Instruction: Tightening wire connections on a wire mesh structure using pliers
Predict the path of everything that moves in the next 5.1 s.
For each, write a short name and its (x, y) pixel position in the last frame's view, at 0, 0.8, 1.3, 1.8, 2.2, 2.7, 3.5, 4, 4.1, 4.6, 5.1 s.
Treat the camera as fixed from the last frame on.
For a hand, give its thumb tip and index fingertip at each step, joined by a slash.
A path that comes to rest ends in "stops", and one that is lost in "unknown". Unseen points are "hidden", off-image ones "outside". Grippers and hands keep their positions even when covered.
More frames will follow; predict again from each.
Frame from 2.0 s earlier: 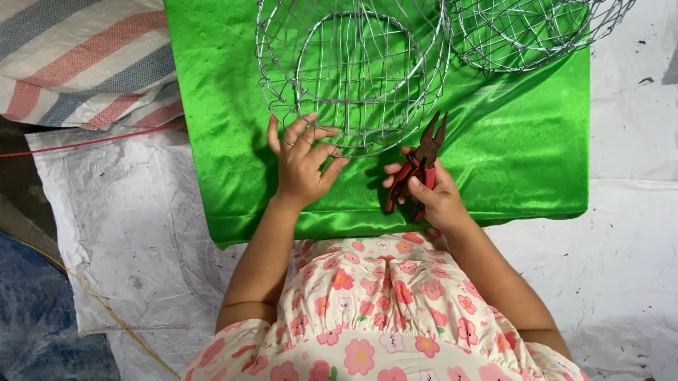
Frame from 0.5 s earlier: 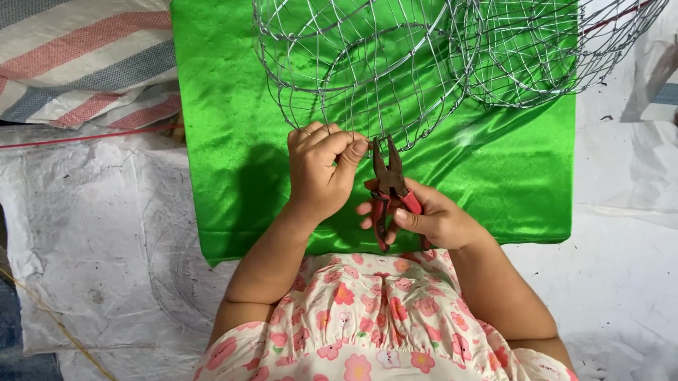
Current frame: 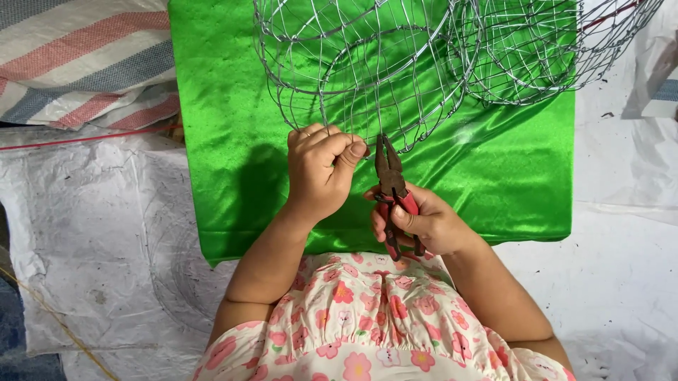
red-handled pliers: (393, 190) (390, 196) (392, 203) (391, 207) (406, 200) (390, 201) (421, 185) (425, 178) (425, 177) (427, 175) (429, 173)
wire mesh basket: (366, 58) (364, 60) (367, 63) (367, 64) (368, 68) (373, 67) (374, 71) (384, 67) stops
left hand: (364, 138)/(365, 152) (360, 139)/(360, 154) (360, 144)/(359, 157) (359, 146)/(358, 161) (360, 145)/(362, 158) (368, 148)/(370, 157) (373, 145)/(375, 150) (392, 152)/(385, 154) stops
right hand: (392, 209)/(373, 197) (395, 219)/(371, 200) (397, 224)/(376, 210) (392, 223)/(373, 212) (403, 226)/(386, 201) (389, 225)/(368, 205) (411, 211)/(419, 172) (414, 192)/(431, 157) (415, 192)/(432, 157) (420, 189)/(434, 154) (414, 188)/(436, 164)

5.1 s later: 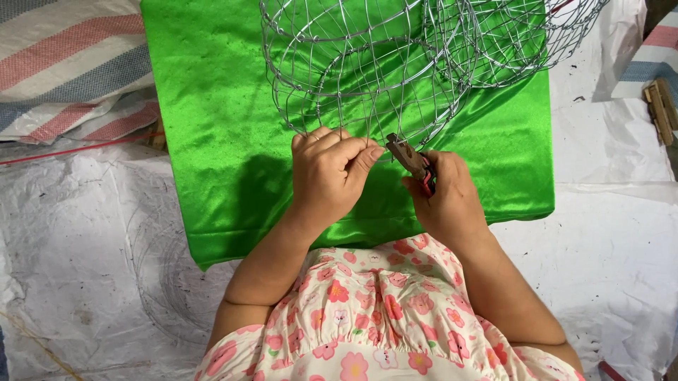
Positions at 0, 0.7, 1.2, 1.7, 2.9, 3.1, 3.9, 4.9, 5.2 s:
red-handled pliers: (415, 165) (418, 166) (436, 174) (414, 163) (419, 188) (415, 184) (409, 167) (408, 160) (407, 159)
wire mesh basket: (368, 61) (363, 51) (353, 53) (353, 46) (375, 51) (376, 48) (374, 52) (377, 44) (379, 44)
left hand: (380, 147)/(375, 151) (386, 148)/(377, 154) (371, 134)/(368, 141) (365, 136)/(363, 146) (374, 136)/(385, 127) (392, 145)/(387, 123) (385, 151)/(377, 141) (392, 162)/(376, 144) (409, 170)/(383, 130)
right hand: (401, 181)/(422, 156) (417, 176)/(428, 169) (434, 196)/(437, 172) (387, 169)/(377, 148) (402, 207)/(392, 188) (394, 202)/(392, 189) (400, 184)/(414, 156) (395, 179)/(414, 166) (403, 180)/(415, 166)

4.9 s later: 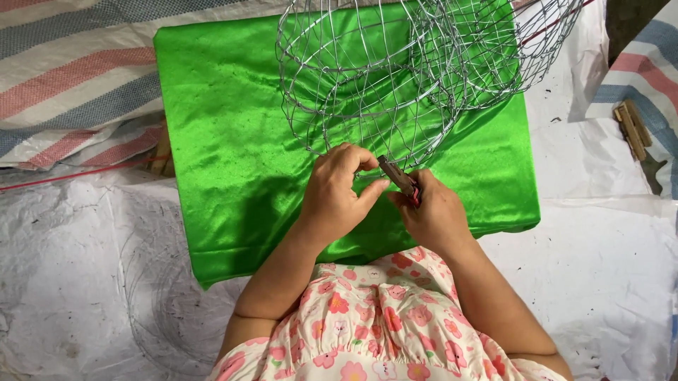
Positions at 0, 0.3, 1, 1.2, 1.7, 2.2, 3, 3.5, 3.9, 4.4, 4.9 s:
red-handled pliers: (404, 181) (402, 180) (395, 183) (396, 187) (395, 188) (424, 209) (404, 190) (386, 200) (364, 211) (369, 206) (367, 212)
wire mesh basket: (372, 79) (374, 80) (371, 68) (379, 74) (371, 69) (347, 86) (289, 88) (305, 92) (300, 91) (295, 94) (294, 93)
left hand: (389, 182)/(375, 166) (405, 188)/(380, 152) (397, 177)/(379, 160) (396, 176)/(379, 171) (391, 174)/(384, 160) (352, 189)/(344, 181) (284, 196)/(284, 195) (265, 190)/(231, 177) (324, 181)/(310, 179) (326, 175)/(294, 185) (343, 170)/(299, 183)
right hand: (392, 199)/(409, 186) (399, 199)/(410, 187) (389, 190)/(399, 183) (390, 195)/(400, 188) (388, 203)/(396, 192) (421, 229)/(413, 204) (390, 202)/(377, 161) (374, 209)/(356, 178) (351, 227)/(334, 198) (360, 222)/(342, 198) (358, 227)/(341, 198)

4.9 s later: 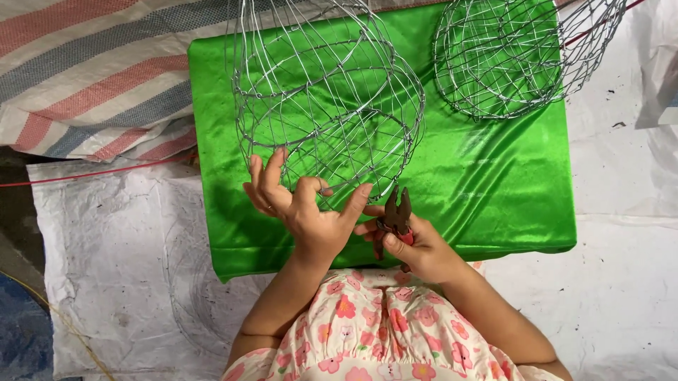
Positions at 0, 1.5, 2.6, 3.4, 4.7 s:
red-handled pliers: (395, 225) (395, 223) (381, 235) (385, 234) (379, 234)
wire mesh basket: (328, 108) (320, 110) (321, 120) (327, 123) (328, 121)
left hand: (372, 183)/(329, 194) (327, 190)/(291, 203) (327, 204)/(291, 208) (335, 211)/(301, 209) (377, 172)/(387, 154)
right hand: (386, 240)/(370, 210) (381, 241)/(370, 191) (369, 254)/(356, 201) (375, 253)/(362, 206) (370, 252)/(356, 230)

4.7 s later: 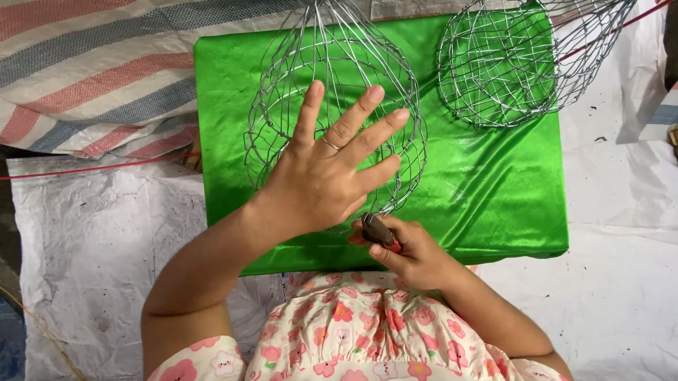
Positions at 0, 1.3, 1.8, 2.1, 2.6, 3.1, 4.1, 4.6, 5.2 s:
red-handled pliers: (380, 233) (385, 238) (366, 234) (372, 236) (372, 242) (371, 241) (375, 235) (388, 230) (391, 233)
wire mesh basket: (337, 119) (325, 107) (325, 108) (324, 108) (321, 106) (319, 109) (319, 111) (314, 112) (303, 109)
left hand: (382, 171)/(394, 153) (334, 121)/(337, 119) (338, 118)/(344, 120) (342, 115)/(347, 115) (340, 111)/(344, 108) (337, 115)/(345, 109) (345, 120)/(347, 121) (349, 120)/(349, 120) (323, 116)/(323, 111)
right hand: (371, 251)/(358, 229) (379, 259)/(356, 239) (367, 256)/(339, 244) (367, 246)/(341, 244) (371, 265)/(339, 246) (369, 262)/(337, 246) (367, 254)/(346, 240) (386, 250)/(368, 242) (388, 259)/(371, 237)

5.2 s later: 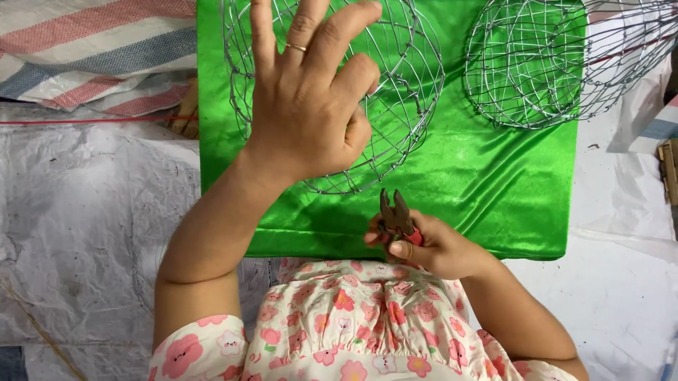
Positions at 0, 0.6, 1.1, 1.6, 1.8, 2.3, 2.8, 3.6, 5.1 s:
red-handled pliers: (397, 222) (412, 191) (408, 194) (409, 193) (408, 194) (408, 192) (410, 191) (414, 187) (410, 201)
wire mesh basket: (334, 79) (349, 89) (346, 88) (344, 88) (344, 88) (344, 88) (343, 87) (345, 87) (336, 81)
left hand: (354, 90)/(358, 85) (391, 107)/(395, 106) (386, 106)/(390, 104) (384, 104)/(390, 105) (384, 105)/(389, 106) (385, 106)/(391, 107) (386, 110)/(393, 108) (395, 108)/(399, 107) (393, 100)/(371, 106)
right hand: (393, 249)/(376, 225) (406, 210)/(410, 183) (403, 212)/(406, 183) (404, 208)/(407, 180) (403, 210)/(406, 181) (402, 206)/(407, 184) (394, 204)/(410, 193) (397, 198)/(412, 193) (393, 216)/(380, 179)

